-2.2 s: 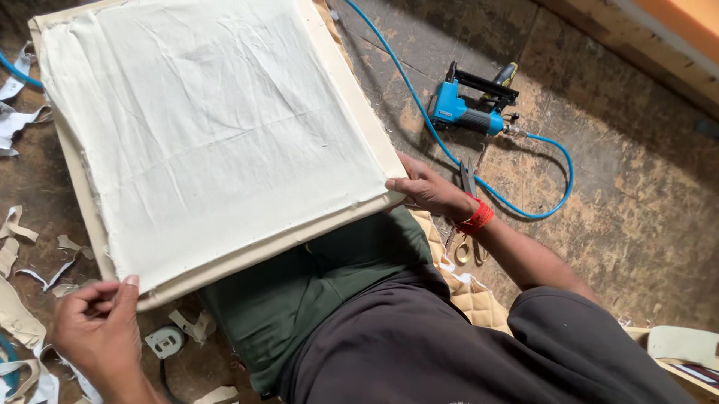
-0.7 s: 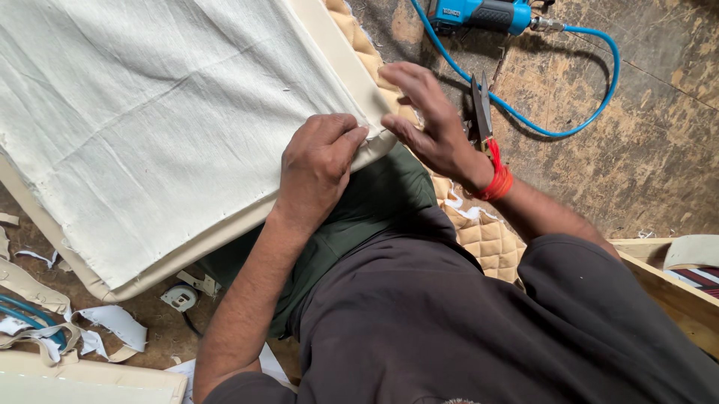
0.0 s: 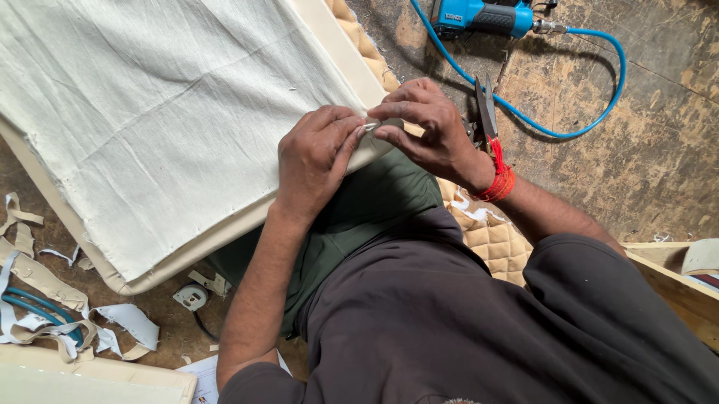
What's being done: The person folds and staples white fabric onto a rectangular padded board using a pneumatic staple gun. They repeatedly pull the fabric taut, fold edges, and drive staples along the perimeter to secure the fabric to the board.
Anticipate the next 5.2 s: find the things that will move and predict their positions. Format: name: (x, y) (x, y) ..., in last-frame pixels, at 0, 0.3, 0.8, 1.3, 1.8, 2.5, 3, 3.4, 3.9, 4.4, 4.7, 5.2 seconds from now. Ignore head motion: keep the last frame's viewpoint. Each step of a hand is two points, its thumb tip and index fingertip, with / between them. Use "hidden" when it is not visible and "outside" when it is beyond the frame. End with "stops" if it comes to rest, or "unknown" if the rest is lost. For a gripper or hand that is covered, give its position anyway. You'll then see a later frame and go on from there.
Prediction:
padded board covered with white fabric: (169, 90) (171, 88) (170, 87) (176, 87) (179, 84) (179, 85) (183, 88) (188, 87) (232, 120) (197, 83) (199, 88) (204, 94)
left hand: (363, 130)/(363, 122) (363, 129)/(363, 121) (364, 129)/(363, 120) (373, 132)/(363, 114) (367, 129)/(365, 119) (364, 129)/(363, 117) (372, 129)/(371, 119) (380, 141)/(372, 120) (399, 154)/(398, 139) (373, 132)/(379, 120) (368, 137)/(379, 123) (373, 144)/(380, 130)
right hand: (376, 136)/(372, 116) (374, 131)/(370, 112) (377, 123)/(370, 108) (375, 121)/(369, 106) (365, 117)/(375, 113) (374, 116)/(387, 112) (385, 116)/(384, 92) (386, 116)/(384, 79) (405, 142)/(400, 108) (398, 100)/(375, 94) (395, 120)/(386, 91) (383, 123)/(362, 98)

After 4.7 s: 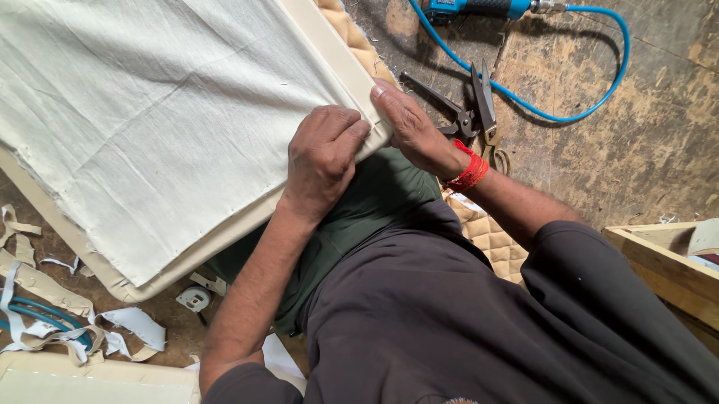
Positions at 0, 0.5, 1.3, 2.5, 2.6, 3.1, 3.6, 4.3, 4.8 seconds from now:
padded board covered with white fabric: (174, 92) (179, 99) (172, 113) (159, 126) (164, 128) (165, 130) (170, 137) (166, 141) (109, 118)
blue pneumatic staple gun: (475, 6) (475, 6) (475, 6) outside (490, 34) (410, 140) (399, 138) (441, 49) (440, 10)
left hand: (355, 136)/(365, 122) (361, 143)/(366, 129) (358, 188)/(355, 121) (343, 160)/(351, 137) (343, 158)/(350, 136) (343, 156)/(350, 135) (345, 151)/(347, 133) (342, 150)/(344, 129) (344, 169)/(323, 132)
right hand: (383, 116)/(374, 85) (370, 121)/(348, 94) (365, 120)/(345, 86) (473, 22)/outside (482, 74)/(483, 25) (443, 148)/(401, 112) (451, 145)/(395, 109) (462, 77)/(443, 20) (412, 37)/(408, 2)

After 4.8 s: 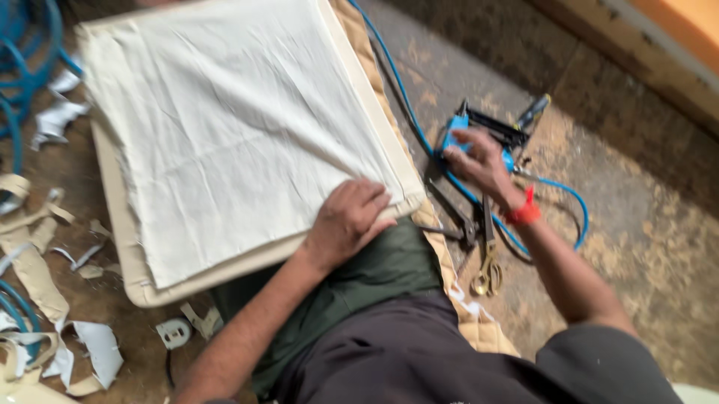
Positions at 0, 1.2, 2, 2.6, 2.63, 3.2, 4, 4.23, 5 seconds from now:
padded board covered with white fabric: (242, 140) (258, 168) (271, 145) (269, 153) (269, 154) (273, 156) (258, 166) (247, 173) (248, 171)
blue pneumatic staple gun: (477, 140) (513, 111) (513, 111) (513, 111) (513, 111) (513, 111) (513, 111) (492, 126) (439, 65)
left hand: (392, 226)/(385, 194) (308, 130)/(308, 101) (378, 100)/(384, 84) (375, 92)/(381, 81) (373, 92)/(379, 80) (368, 90)/(371, 74) (384, 107)/(384, 79) (385, 107)/(383, 86) (389, 102)/(401, 75)
right hand: (450, 153)/(451, 132) (397, 254)/(392, 236) (453, 75)/(449, 79) (464, 102)/(462, 108) (468, 106)/(465, 112) (393, 90)/(386, 96) (440, 95)/(443, 88) (469, 162)/(491, 118) (450, 100)/(460, 85)

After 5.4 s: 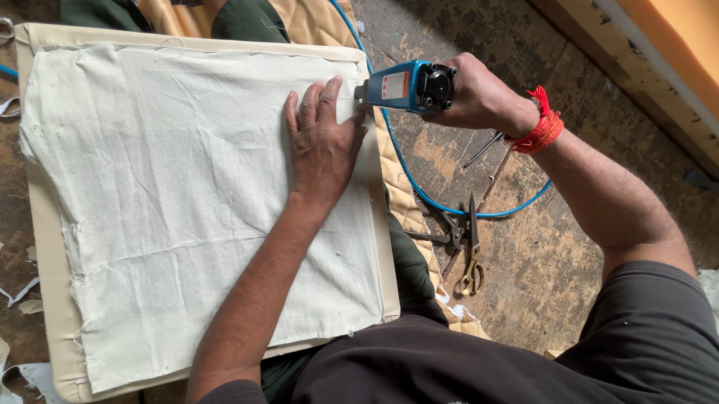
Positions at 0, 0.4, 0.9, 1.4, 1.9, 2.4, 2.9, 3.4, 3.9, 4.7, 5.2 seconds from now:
padded board covered with white fabric: (210, 204) (214, 205) (217, 200) (217, 202) (217, 192) (220, 198) (238, 192) (234, 192) (237, 191) (243, 192) (240, 186)
blue pneumatic staple gun: (410, 86) (411, 80) (420, 120) (415, 117) (439, 156) (418, 160) (427, 159) (421, 184) (422, 194) (421, 205) (422, 215)
left hand: (359, 125)/(372, 93) (375, 133)/(343, 102) (389, 135)/(342, 107) (391, 138)/(343, 108) (372, 185)/(359, 146) (375, 189)/(360, 149) (372, 199)/(363, 159) (375, 212)/(365, 174) (381, 236)/(363, 169) (389, 240)/(363, 168) (385, 244)/(369, 185)
right hand: (424, 118)/(434, 103) (427, 111)/(435, 98) (431, 148)/(437, 128) (429, 147)/(436, 130) (447, 175)/(439, 144) (428, 177)/(418, 147) (440, 176)/(432, 150) (446, 199)/(427, 170) (448, 206)/(422, 175) (443, 225)/(422, 190) (439, 232)/(412, 199)

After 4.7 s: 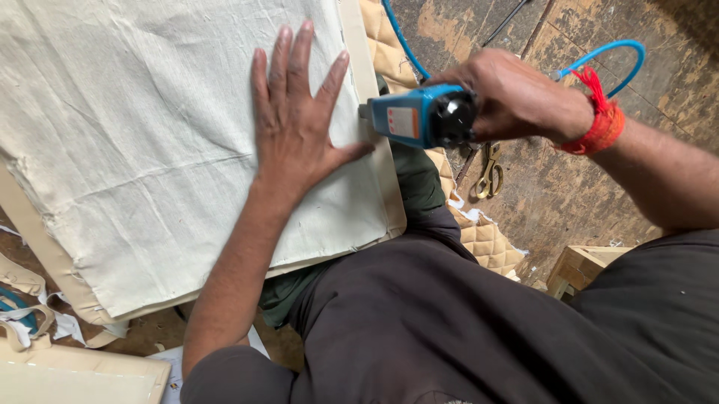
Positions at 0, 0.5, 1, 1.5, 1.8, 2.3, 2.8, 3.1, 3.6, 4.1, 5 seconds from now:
padded board covered with white fabric: (189, 107) (183, 97) (186, 98) (184, 93) (185, 94) (191, 108) (199, 109) (209, 111) (206, 123) (209, 130) (197, 106)
blue pneumatic staple gun: (424, 116) (425, 133) (414, 129) (424, 144) (413, 140) (426, 163) (422, 169) (420, 167) (426, 190) (417, 193) outside
left hand: (384, 157)/(347, 60) (380, 161)/(357, 84) (382, 164)/(354, 85) (377, 163)/(357, 91) (379, 169)/(355, 91) (371, 187)/(355, 92) (370, 165)/(355, 94) (361, 147)/(352, 91) (374, 176)/(344, 86) (372, 174)/(341, 83) (41, 175)/outside
right hand: (452, 135)/(427, 89) (445, 146)/(414, 103) (444, 142)/(415, 98) (445, 159)/(416, 114) (438, 154)/(413, 113) (450, 176)/(420, 134) (453, 179)/(420, 139) (456, 174)/(424, 135) (451, 201)/(421, 162) (449, 190)/(417, 163) (463, 26)/outside

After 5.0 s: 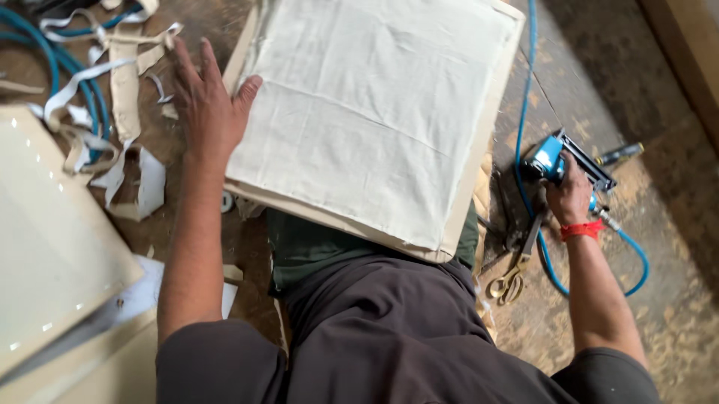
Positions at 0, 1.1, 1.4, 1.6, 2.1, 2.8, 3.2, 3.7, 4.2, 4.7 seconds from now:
padded board covered with white fabric: (371, 107) (350, 75) (351, 90) (352, 94) (362, 94) (348, 91) (345, 91) (350, 92) (347, 95) (339, 83)
blue pneumatic staple gun: (564, 166) (526, 156) stops
left hand: (263, 76)/(210, 44) (269, 178)/(253, 170) (286, 183)/(275, 176) (279, 171)/(278, 176) (307, 181)/(287, 189) (269, 173)/(274, 175) (282, 173)/(263, 153) (271, 174)/(260, 154) (278, 169)/(263, 154) (263, 171)/(276, 166)
right hand: (542, 180)/(563, 149) (418, 144)/(427, 145) (324, 192)/(318, 173) (318, 189)/(309, 177) (304, 192)/(301, 184) (303, 188)/(296, 180) (303, 193)/(295, 185) (303, 192)/(293, 185) (300, 185)/(287, 171) (313, 174)/(315, 168)

